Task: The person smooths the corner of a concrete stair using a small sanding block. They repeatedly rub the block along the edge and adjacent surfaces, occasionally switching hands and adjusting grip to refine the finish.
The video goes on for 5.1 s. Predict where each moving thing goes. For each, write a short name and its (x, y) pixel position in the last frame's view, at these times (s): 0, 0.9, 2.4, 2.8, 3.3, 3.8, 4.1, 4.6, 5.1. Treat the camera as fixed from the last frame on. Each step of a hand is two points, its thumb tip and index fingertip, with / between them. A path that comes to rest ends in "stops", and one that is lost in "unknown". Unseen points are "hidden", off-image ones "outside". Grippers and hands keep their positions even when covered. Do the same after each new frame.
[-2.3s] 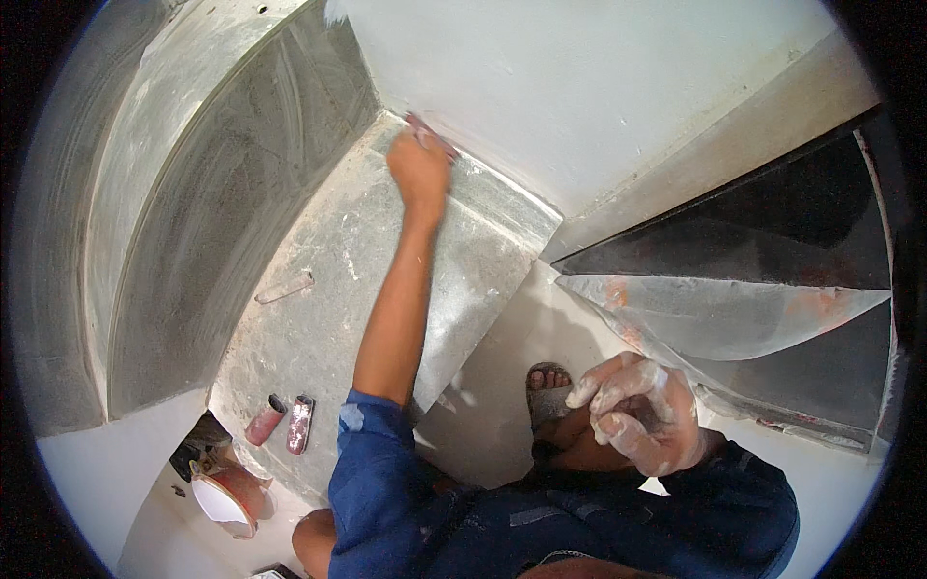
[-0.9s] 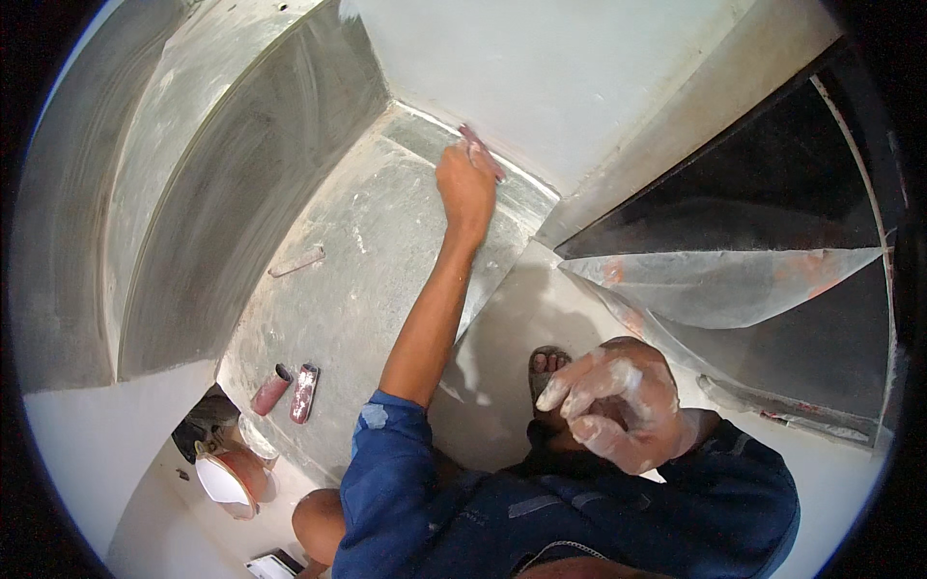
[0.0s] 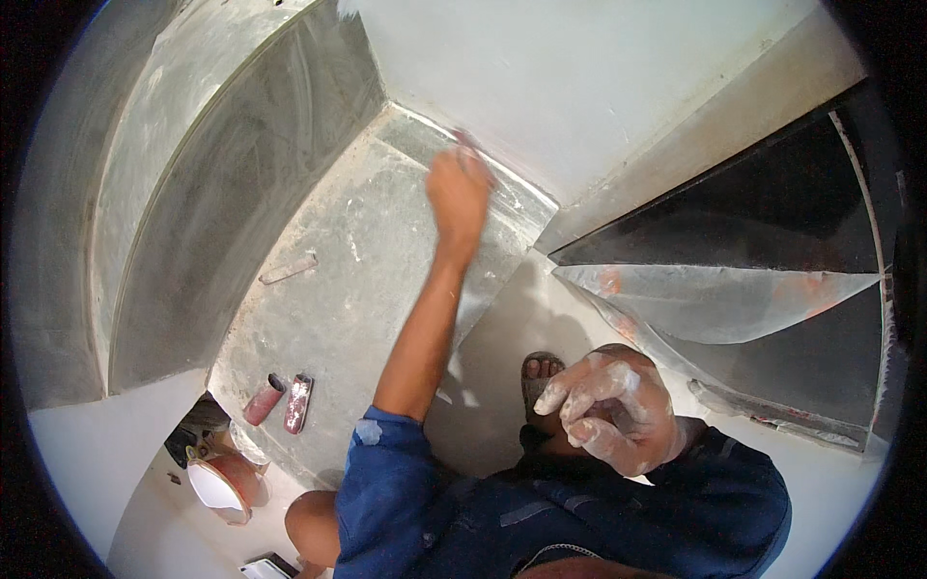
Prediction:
maroon sandpaper sanding block: (474, 153) (484, 162) (545, 198) (539, 197) (543, 196) (530, 202) (534, 259) (528, 191) (531, 191)
left hand: (475, 160)/(467, 160) (497, 162)/(490, 166) (543, 194)/(532, 197) (535, 193)/(520, 196) (540, 191)/(524, 191) (526, 193)/(528, 210) (531, 254)/(535, 251) (510, 180)/(499, 188) (515, 174)/(502, 174)
right hand: (575, 430)/(567, 405) (584, 442)/(585, 419) (620, 439)/(620, 419) (627, 461)/(621, 446) (597, 471)/(599, 456) (611, 462)/(611, 443) (615, 290)/(605, 276) (544, 207)/(536, 229) (544, 203)/(537, 221)

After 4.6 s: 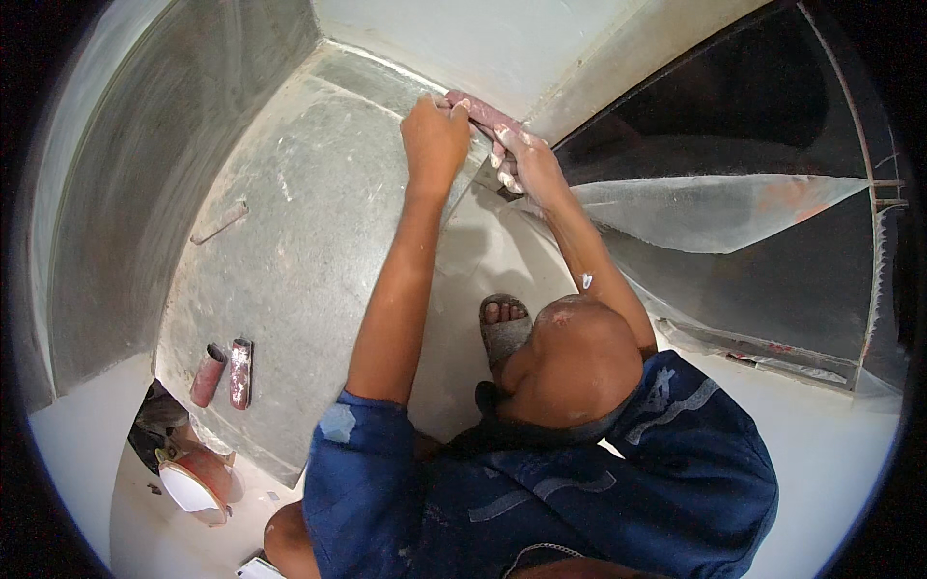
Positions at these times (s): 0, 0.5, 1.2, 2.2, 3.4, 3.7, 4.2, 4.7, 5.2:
maroon sandpaper sanding block: (484, 116) (487, 117) (486, 115) (475, 107) (474, 113) (425, 120) (387, 56) (366, 60) (376, 56)
left hand: (464, 103)/(452, 115) (470, 99)/(455, 102) (469, 97)/(451, 100) (461, 100)/(437, 90) (473, 98)/(439, 93) (429, 87)/(410, 94) (371, 43)/(363, 52) (349, 42)/(343, 49) (355, 36)/(348, 44)
right hand: (501, 132)/(493, 156) (501, 130)/(493, 149) (504, 126)/(501, 153) (492, 118)/(505, 149) (480, 349)/(532, 346) (501, 370)/(532, 347) (506, 380)/(527, 356) (478, 375)/(499, 353) (493, 378)/(513, 358)

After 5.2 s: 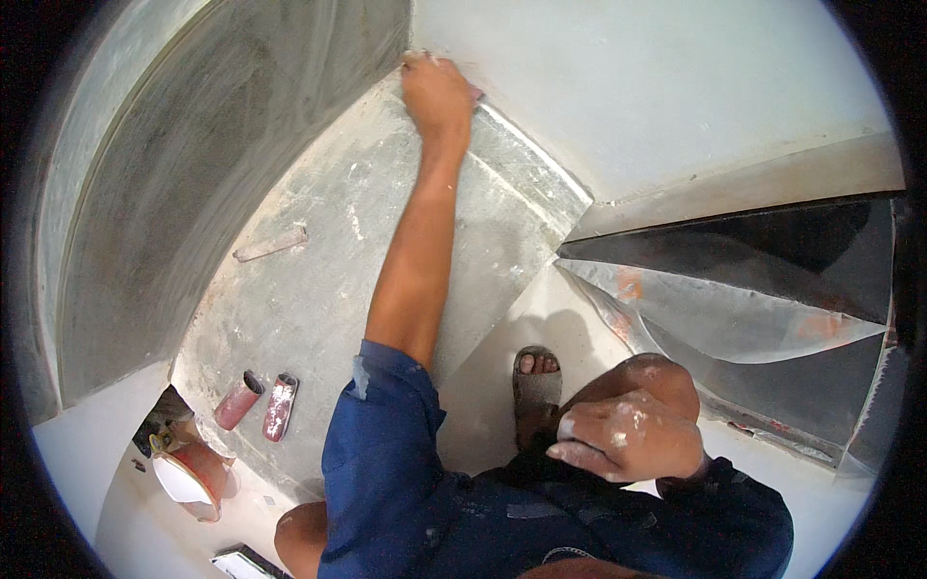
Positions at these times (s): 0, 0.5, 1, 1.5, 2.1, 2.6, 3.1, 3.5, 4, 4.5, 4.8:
maroon sandpaper sanding block: (466, 88) (463, 74) (485, 91) (479, 94) (498, 112) (455, 71) (462, 70) (423, 49) (434, 50) (430, 50) (439, 55)
left hand: (449, 61)/(438, 67) (460, 64)/(449, 65) (485, 81)/(477, 77) (490, 79)/(481, 78) (491, 89)/(478, 86) (439, 54)/(428, 59) (453, 56)/(445, 65) (430, 39)/(426, 49) (436, 41)/(429, 51) (437, 43)/(432, 53) (447, 46)/(441, 57)
right hand: (560, 456)/(576, 437) (560, 460)/(575, 440) (551, 468)/(566, 446) (549, 469)/(560, 446) (570, 485)/(579, 460) (570, 482)/(584, 459) (554, 460)/(565, 435) (555, 473)/(557, 444) (550, 477)/(553, 445) (559, 492)/(549, 468) (561, 484)/(542, 462)

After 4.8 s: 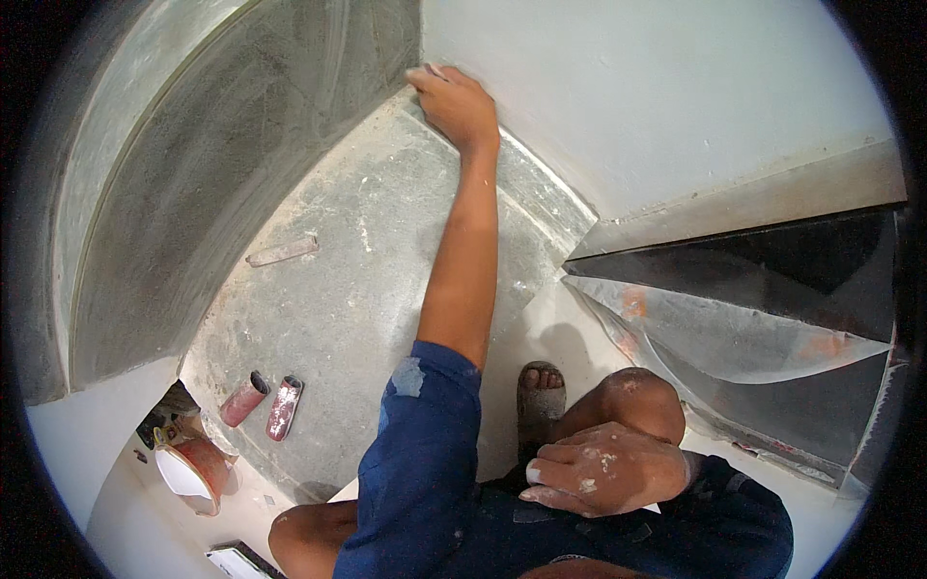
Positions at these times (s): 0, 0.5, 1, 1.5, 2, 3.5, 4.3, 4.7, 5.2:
maroon sandpaper sanding block: (439, 74) (433, 73) (470, 92) (500, 96) (484, 127) (458, 81) (504, 103) (560, 150) (592, 198)
left hand: (447, 65)/(441, 76) (432, 62)/(426, 72) (451, 67)/(449, 78) (481, 74)/(472, 81) (466, 103)/(448, 98) (429, 127)/(427, 131) (432, 130)/(422, 128) (428, 128)/(416, 125) (417, 125)/(403, 125)
right hand: (551, 497)/(532, 474) (541, 507)/(539, 480) (552, 513)/(549, 486) (545, 516)/(532, 491) (577, 452)/(580, 423) (469, 84)/(458, 69) (511, 108)/(492, 87) (573, 165)/(543, 128) (603, 214)/(574, 177)

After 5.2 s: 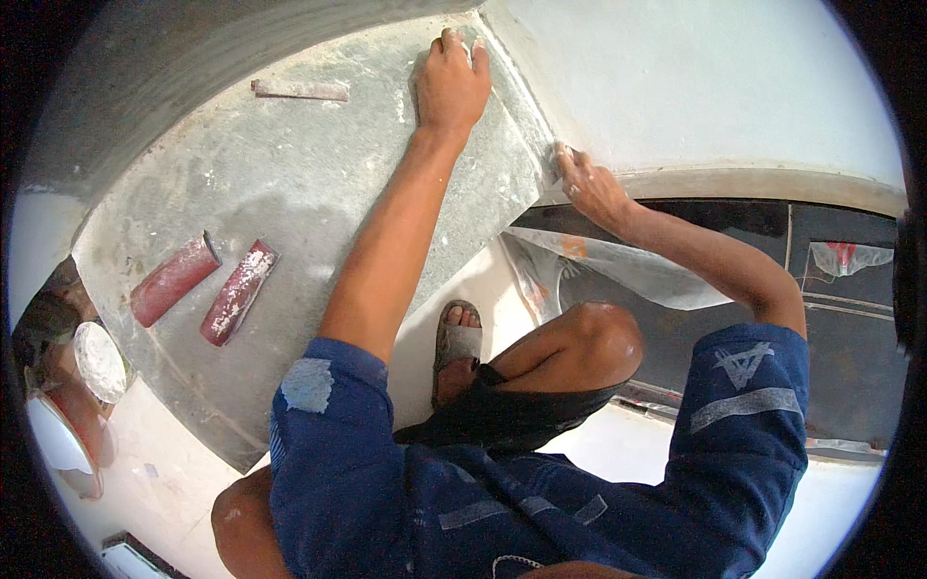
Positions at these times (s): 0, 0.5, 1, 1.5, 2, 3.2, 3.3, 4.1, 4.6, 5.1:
maroon sandpaper sanding block: (562, 159) (559, 150) hidden hidden hidden (512, 66) hidden hidden hidden hidden
right hand: (564, 175)/(556, 139) (565, 172)/(556, 134) (575, 177)/(565, 140) (515, 83)/(510, 47) (561, 155)/(555, 116) (516, 76)/(511, 54) (502, 51)/(496, 28) (488, 39)/(486, 16) (482, 31)/(481, 7) (506, 67)/(504, 34)

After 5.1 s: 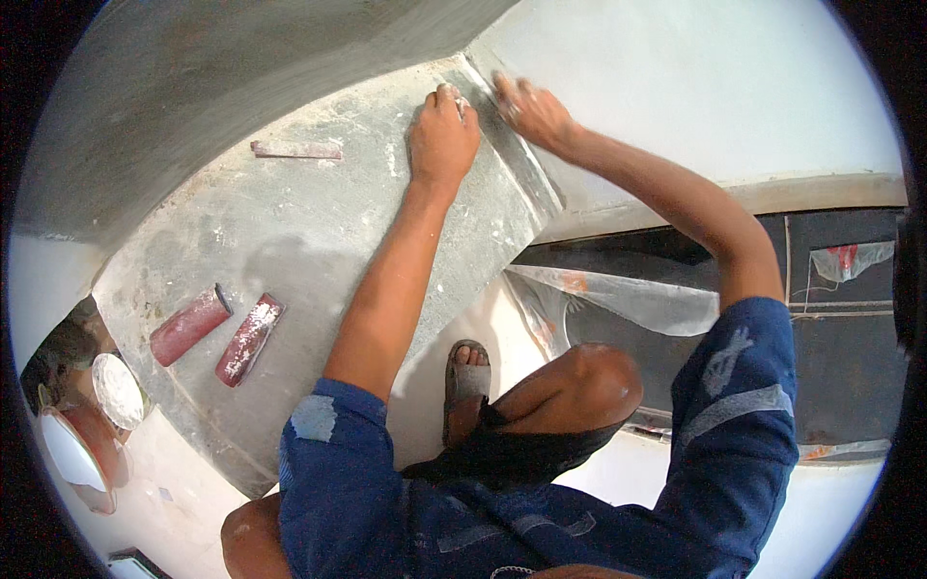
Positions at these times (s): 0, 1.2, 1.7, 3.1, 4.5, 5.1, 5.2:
maroon sandpaper sanding block: hidden (530, 154) (559, 193) (457, 73) (493, 179) (469, 101) (474, 98)
left hand: (466, 106)/(452, 98) (466, 107)/(454, 98) (459, 103)/(446, 94) (458, 104)/(447, 97) (507, 145)/(509, 147) (483, 81)/(473, 85) (489, 79)/(478, 81)
right hand: (502, 109)/(498, 76) (529, 160)/(522, 126) (557, 212)/(552, 175) (461, 76)/(465, 52) (504, 171)/(489, 171) (484, 193)/(478, 186) (482, 193)/(478, 188)

